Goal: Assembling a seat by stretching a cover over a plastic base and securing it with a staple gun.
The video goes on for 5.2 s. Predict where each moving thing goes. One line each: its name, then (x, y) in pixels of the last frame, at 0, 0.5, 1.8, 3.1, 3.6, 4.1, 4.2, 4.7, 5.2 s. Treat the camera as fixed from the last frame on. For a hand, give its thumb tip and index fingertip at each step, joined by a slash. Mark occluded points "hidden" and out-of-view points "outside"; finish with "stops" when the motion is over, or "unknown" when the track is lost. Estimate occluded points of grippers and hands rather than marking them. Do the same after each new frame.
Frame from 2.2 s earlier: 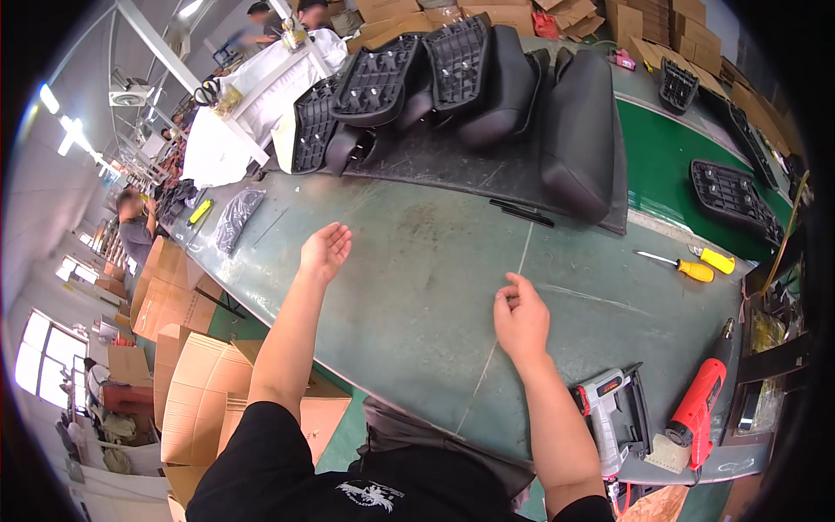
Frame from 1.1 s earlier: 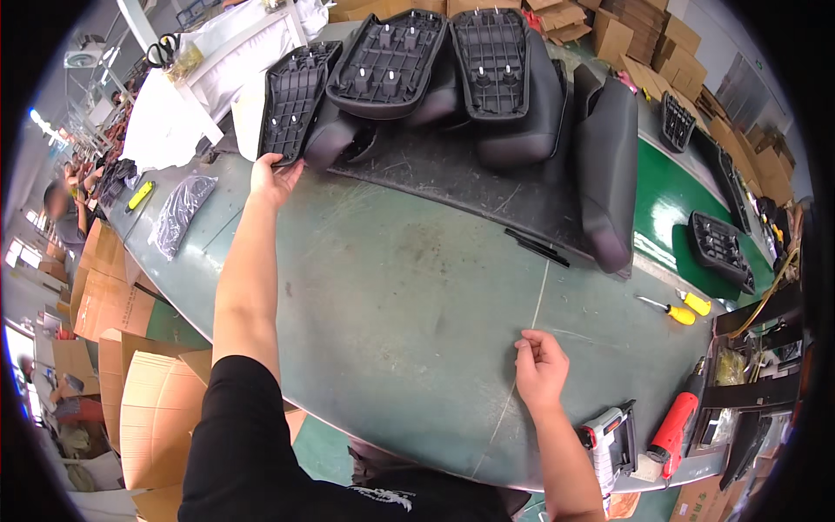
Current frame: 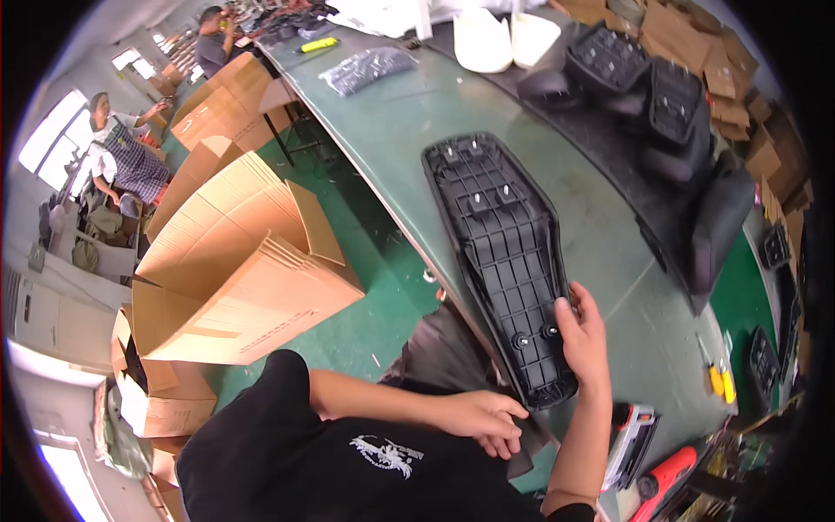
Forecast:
black covered seat with ribbed plastic base: (506, 261) (510, 261) (560, 324) (587, 306) (589, 318) (579, 320) (572, 322) (554, 318) (540, 310)
left hand: (510, 427)/(525, 416) (467, 280)/(481, 247) (498, 372)/(518, 357) (524, 388)/(516, 314) (516, 392)/(504, 339) (495, 359)/(503, 358) (490, 361)/(501, 361) (476, 354)/(493, 354) (445, 334)/(463, 328)
right hand: (565, 303)/(570, 288) (556, 399)/(558, 386) (559, 389)/(569, 371) (551, 377)/(570, 367) (544, 394)/(556, 384) (548, 386)/(560, 370) (548, 386)/(558, 372) (532, 391)/(542, 376) (541, 391)/(548, 377)

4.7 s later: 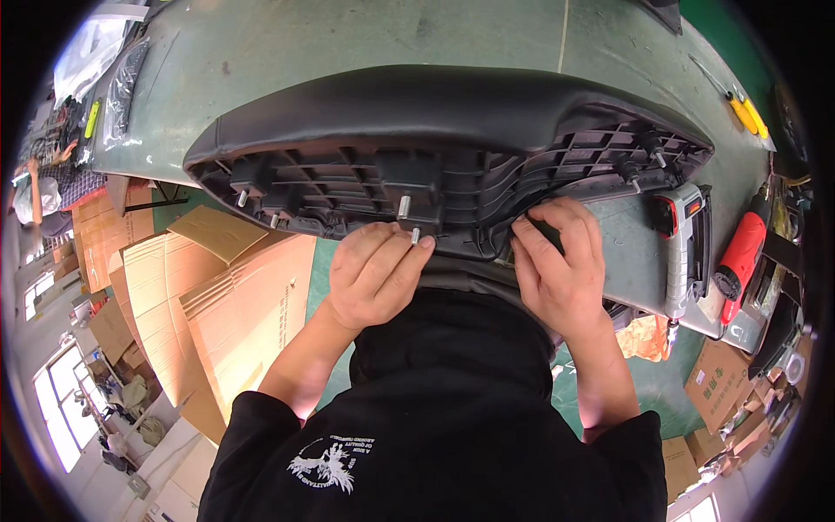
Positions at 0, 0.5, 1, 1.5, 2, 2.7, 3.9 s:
black covered seat with ribbed plastic base: (450, 159) (440, 157) (459, 148) (501, 106) (516, 127) (536, 125) (505, 147)
yellow-handled screwdriver: (731, 99) (731, 99) (731, 99) (731, 99) (731, 99) (731, 99) (757, 136)
left hand: (412, 247)/(427, 239) (361, 249)/(367, 232) (313, 240)/(311, 221) (355, 168)/(342, 125) (471, 60)/(461, 19) (473, 54)/(462, 13) (474, 80)/(472, 39)
right hand: (520, 242)/(518, 221) (533, 235)/(527, 219) (556, 229)/(553, 206) (574, 218)/(582, 180) (563, 235)/(571, 195) (564, 244)/(568, 209) (766, 165)/(775, 151)

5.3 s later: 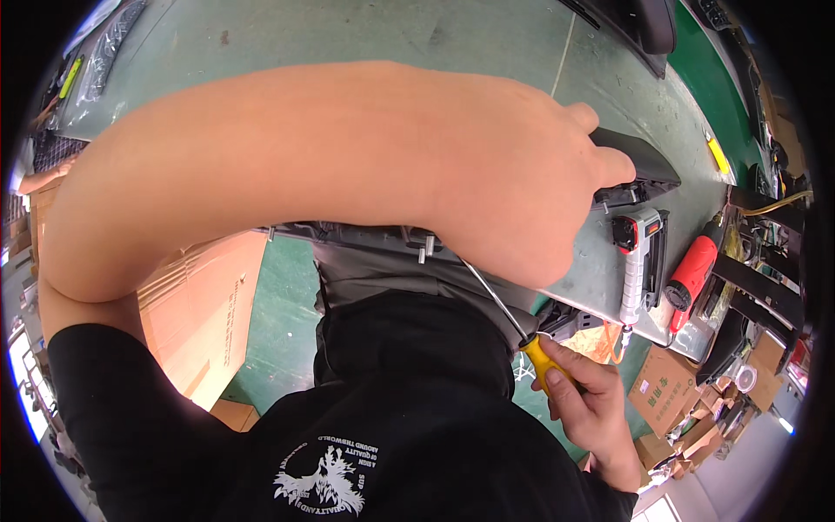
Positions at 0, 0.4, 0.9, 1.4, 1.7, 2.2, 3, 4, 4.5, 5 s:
black covered seat with ribbed plastic base: (444, 232) (611, 145) (629, 132) (452, 191) (451, 201) (479, 163) (514, 116) (527, 163) (531, 185) (530, 169)
yellow-handled screwdriver: (527, 341) (528, 352) (531, 353) (520, 340) (521, 338) (511, 325) (513, 336) (555, 342) (549, 337) (546, 318)
left hand: (517, 226)/(525, 207) (511, 188)/(581, 163) (525, 213)/(522, 207) (535, 169)/(587, 130) (532, 176)/(590, 132) (521, 124)/(585, 97) (390, 263)/(404, 249) (523, 172)/(544, 98) (528, 211)/(587, 142) (517, 170)/(574, 128)
right hand: (546, 378)/(539, 345) (550, 389)/(540, 356) (556, 391)/(545, 361) (528, 376)/(528, 344) (526, 372)/(533, 334) (519, 358)/(509, 317) (506, 358)/(511, 312) (552, 380)/(561, 345) (553, 373)/(550, 344) (556, 351)/(541, 330)

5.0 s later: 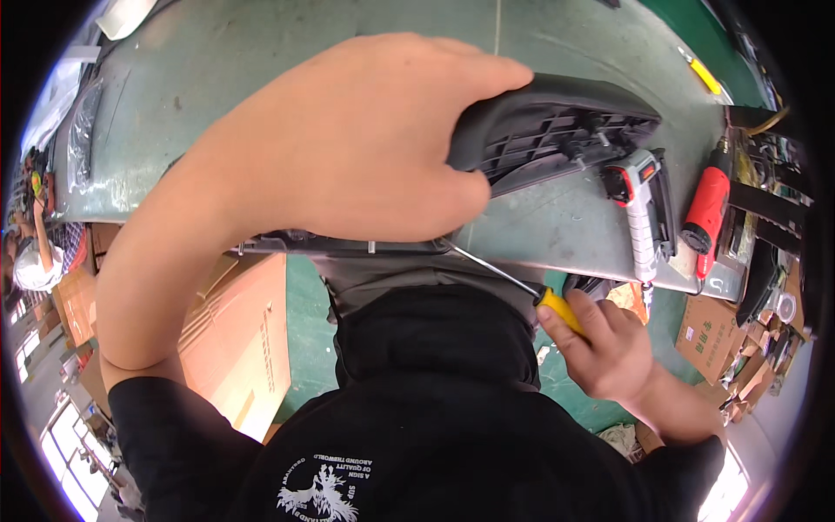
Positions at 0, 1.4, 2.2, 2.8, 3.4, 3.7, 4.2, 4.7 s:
black covered seat with ribbed plastic base: (470, 144) (451, 166) (450, 125) (436, 109) (432, 124) stops
yellow-handled screwdriver: (541, 295) (528, 293) (587, 281) (597, 283) (550, 267) (576, 264) (569, 258) (576, 247)
left hand: (445, 151)/(504, 83) (434, 106)/(506, 48) (416, 79)/(447, 23) (407, 217)/(417, 180) (434, 244)/(447, 210) (415, 232)/(431, 206) (414, 226)/(418, 215) (420, 225)/(434, 211)
right hand: (566, 325)/(542, 307) (542, 319)/(532, 302) (575, 331)/(592, 283) (593, 328)/(615, 283) (566, 304)/(564, 263) (589, 303)/(587, 263) (600, 291)/(582, 257) (613, 287)/(592, 248)

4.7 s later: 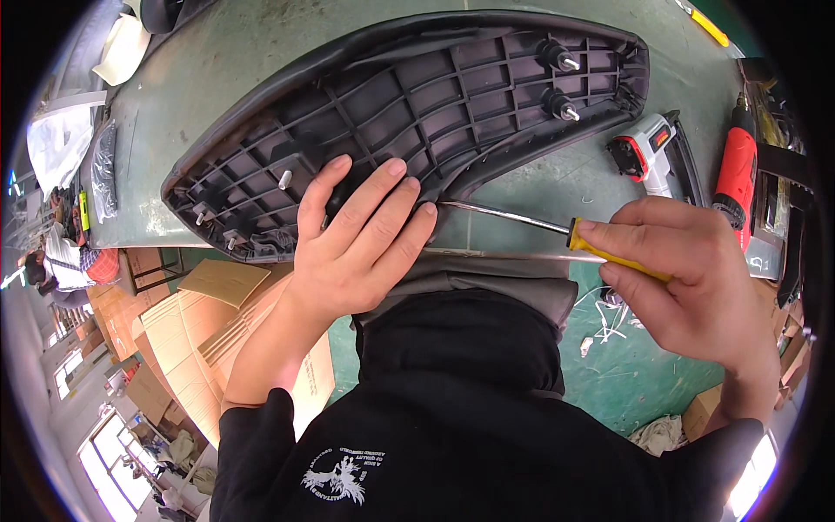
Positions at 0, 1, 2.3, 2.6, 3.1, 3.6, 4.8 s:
black covered seat with ribbed plastic base: (404, 120) (403, 128) (374, 94) (378, 95) (383, 119) (369, 106) (371, 101)
yellow-handled screwdriver: (571, 232) (567, 231) (537, 201) (541, 210) (533, 203) (529, 214) (537, 201)
left hand: (405, 226)/(416, 210) (398, 230)/(398, 220) (390, 189)/(351, 192) (368, 199)/(326, 178) (355, 60)/(303, 37) (354, 32)/(294, 29) (352, 12)/(282, 47)
right hand: (622, 275)/(589, 232) (627, 264)/(577, 230) (589, 237)/(547, 204) (599, 251)/(550, 207) (600, 229)/(547, 201) (571, 233)/(540, 216) (595, 232)/(545, 192)

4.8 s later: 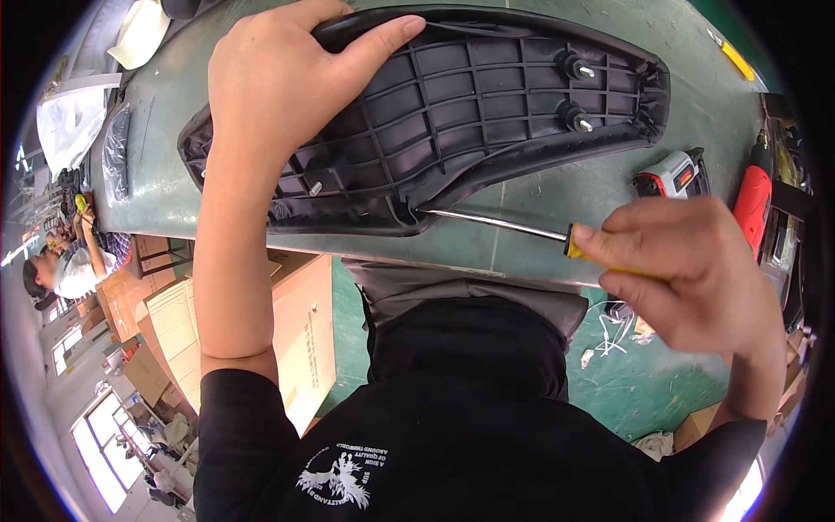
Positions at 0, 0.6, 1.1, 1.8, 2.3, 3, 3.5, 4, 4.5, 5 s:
black covered seat with ribbed plastic base: (417, 120) (423, 102) (432, 88) (455, 81) (456, 71) (455, 86) (452, 76) (455, 76) (427, 70) (449, 79)
yellow-handled screwdriver: (570, 240) (535, 256) (564, 250) (537, 261) (505, 270) (624, 206) (629, 229) (617, 240) stops
left hand: (407, 23)/(327, 50) (391, 13)/(332, 32) outside (395, 147)/(375, 151) (391, 122)/(372, 142) (401, 154)/(375, 166) (391, 125)/(377, 138) (390, 129)/(381, 145) (395, 130)/(390, 140) (409, 140)/(392, 140)
right hand: (619, 273)/(581, 235) (548, 292)/(542, 256) (568, 300)/(576, 250) (545, 310)/(558, 264) (519, 310)/(530, 275) (610, 251)/(631, 218) (634, 260)/(644, 238) (472, 189)/(466, 174) (436, 174)/(439, 162) (478, 286)/(479, 282)

